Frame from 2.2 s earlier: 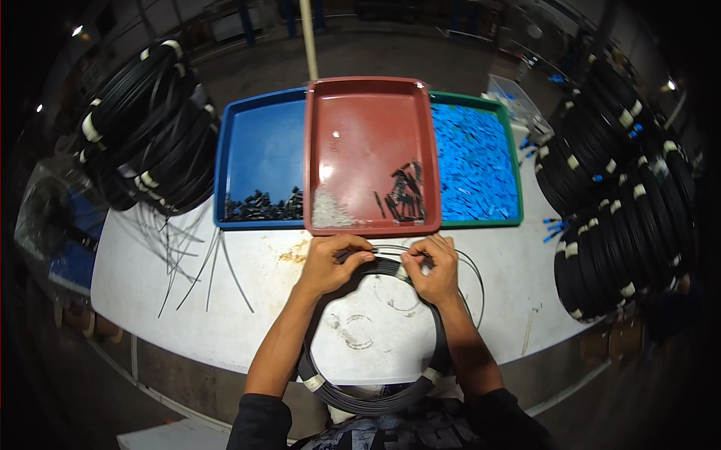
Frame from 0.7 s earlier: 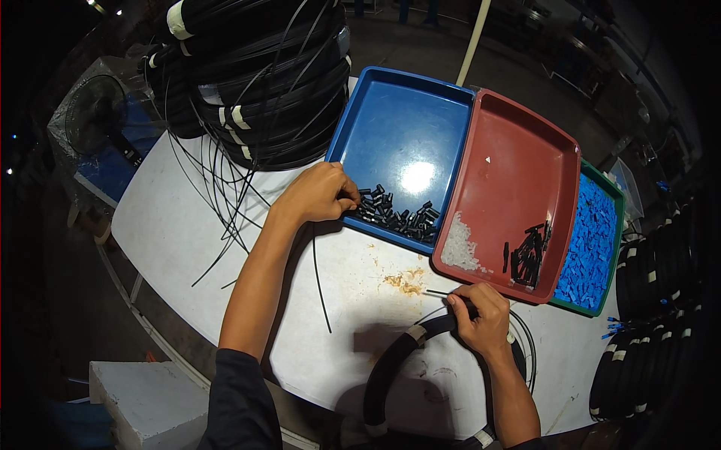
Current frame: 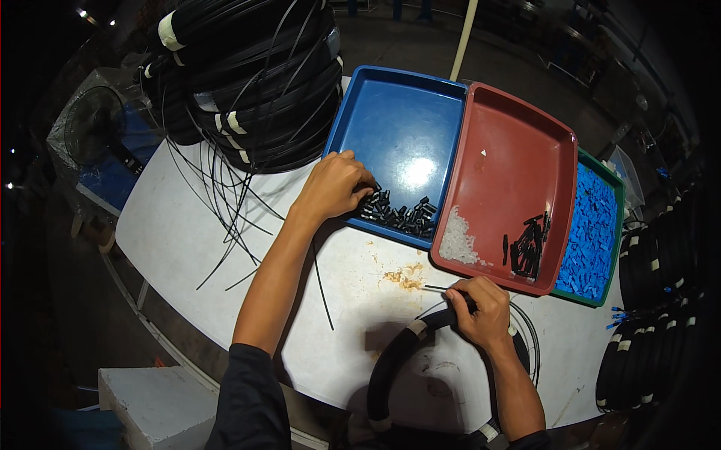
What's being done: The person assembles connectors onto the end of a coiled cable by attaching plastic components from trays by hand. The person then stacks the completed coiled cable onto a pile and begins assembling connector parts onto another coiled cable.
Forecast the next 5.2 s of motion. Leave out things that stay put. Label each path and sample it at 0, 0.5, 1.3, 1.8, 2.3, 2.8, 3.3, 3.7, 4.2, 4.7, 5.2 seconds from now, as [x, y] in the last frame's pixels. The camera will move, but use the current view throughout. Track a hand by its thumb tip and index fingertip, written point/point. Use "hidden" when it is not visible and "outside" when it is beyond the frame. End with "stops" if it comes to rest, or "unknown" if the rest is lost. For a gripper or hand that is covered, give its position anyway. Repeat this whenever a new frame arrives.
coiled black cable: [448, 385] [450, 381] [450, 382] [472, 383] [474, 382] [471, 383] [476, 386] stops
short black connector cap: hidden hidden [427, 243] [500, 268] [495, 279] [498, 286] [502, 293] [503, 296] [504, 299] [509, 305] [507, 309]
left hand: [367, 193]/[371, 184] [367, 181]/[374, 176] [440, 239]/[432, 230] [499, 273]/[500, 261] [494, 285]/[496, 276] [493, 291]/[499, 282] [495, 296]/[501, 288] [496, 298]/[502, 291] [494, 302]/[502, 296] [497, 309]/[505, 301] [496, 311]/[504, 306]
right hand: [453, 291]/[456, 290] [449, 293]/[457, 291] [473, 277]/[475, 275] [523, 286]/[523, 287] [531, 297]/[532, 296] [525, 300]/[525, 299] [527, 304]/[526, 300] [524, 307]/[525, 304] [522, 308]/[525, 305] [517, 311]/[521, 306] [508, 316]/[514, 305]

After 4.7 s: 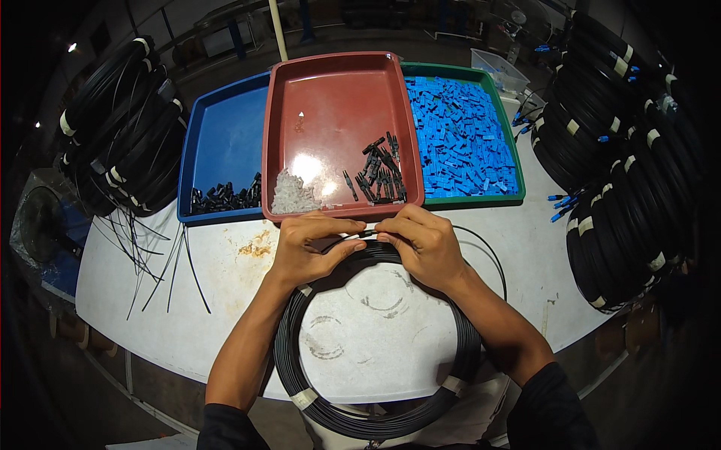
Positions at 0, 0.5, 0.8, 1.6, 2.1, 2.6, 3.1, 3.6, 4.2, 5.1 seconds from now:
long black connector body: [350, 186] [350, 186] [350, 186] [350, 186] [350, 186] [351, 182] [343, 170] [339, 189] [353, 238] [347, 233]
left hand: [358, 244]/[360, 231] [357, 246]/[359, 236] [354, 248]/[358, 238] [346, 237]/[348, 225] [334, 210]/[333, 200] [348, 176]/[330, 178] [342, 168]/[339, 170] [348, 200]/[342, 186] [357, 242]/[368, 206] [357, 236]/[346, 204]
right hand: [381, 237]/[382, 229] [375, 246]/[370, 231] [373, 249]/[371, 235] [375, 249]/[371, 240] [377, 249]/[372, 241] [376, 253]/[372, 245] [374, 255]/[370, 247] [375, 251]/[371, 243] [378, 248]/[373, 239] [379, 245]/[374, 237]

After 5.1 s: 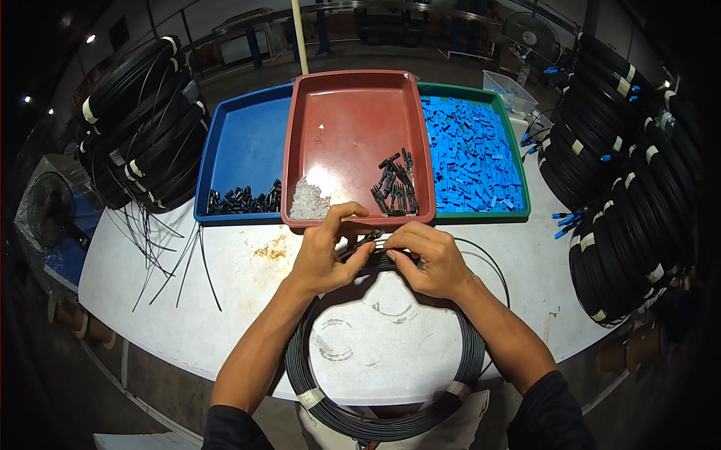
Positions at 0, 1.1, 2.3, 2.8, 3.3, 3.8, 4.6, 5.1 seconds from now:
left hand: [372, 244]/[364, 213] [373, 252]/[362, 208] [375, 251]/[371, 228] [373, 249]/[369, 237] [375, 250]/[371, 241] [376, 257]/[381, 242] [380, 263]/[382, 253] [377, 261]/[380, 252]
right hand: [393, 253]/[388, 246] [402, 243]/[400, 238] [398, 246]/[393, 238] [397, 248]/[386, 237] [403, 254]/[391, 242] [400, 255]/[394, 247] [396, 257]/[397, 252] [393, 265]/[397, 260]

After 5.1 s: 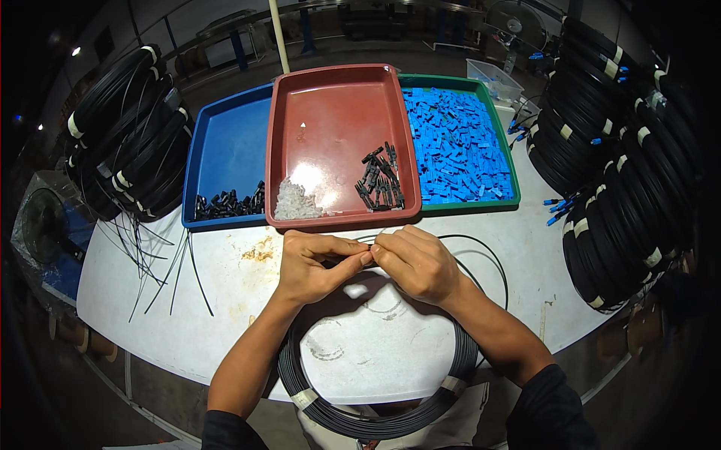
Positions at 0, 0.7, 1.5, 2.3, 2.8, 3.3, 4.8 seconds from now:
left hand: [364, 258]/[366, 248] [360, 260]/[365, 253] [362, 263]/[369, 255] [366, 256]/[366, 249] [367, 257]/[371, 251] [364, 260]/[369, 248] [357, 248]/[353, 218]
right hand: [380, 261]/[384, 256] [376, 259]/[377, 249] [380, 261]/[385, 257] [387, 257]/[386, 257] [384, 253]/[389, 255] [384, 257]/[388, 253] [384, 247]/[387, 235]

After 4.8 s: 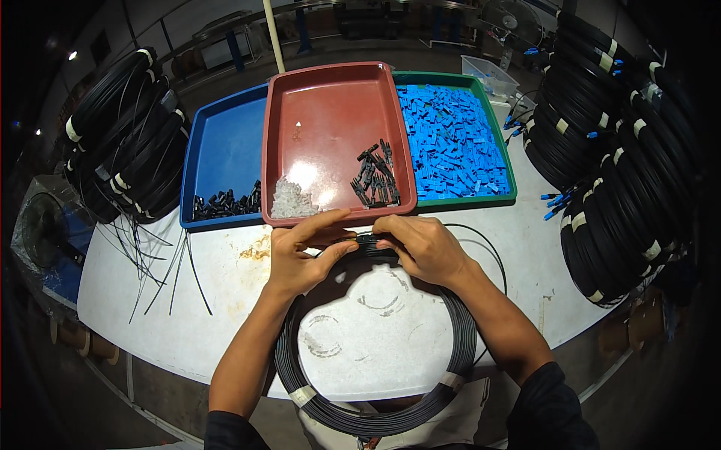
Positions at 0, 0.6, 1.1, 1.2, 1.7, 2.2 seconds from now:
long black connector body: [365, 240] [350, 239] [350, 244] [351, 244] [366, 233] [364, 234]
left hand: [352, 245]/[346, 215] [348, 241]/[322, 194] [354, 247]/[333, 202] [359, 255]/[334, 200] [243, 189]/[231, 177] [272, 191]/[274, 177]
right hand: [379, 244]/[380, 231] [382, 256]/[357, 234] [380, 259]/[361, 243] [383, 258]/[363, 243] [399, 242]/[372, 232] [400, 241]/[372, 232]

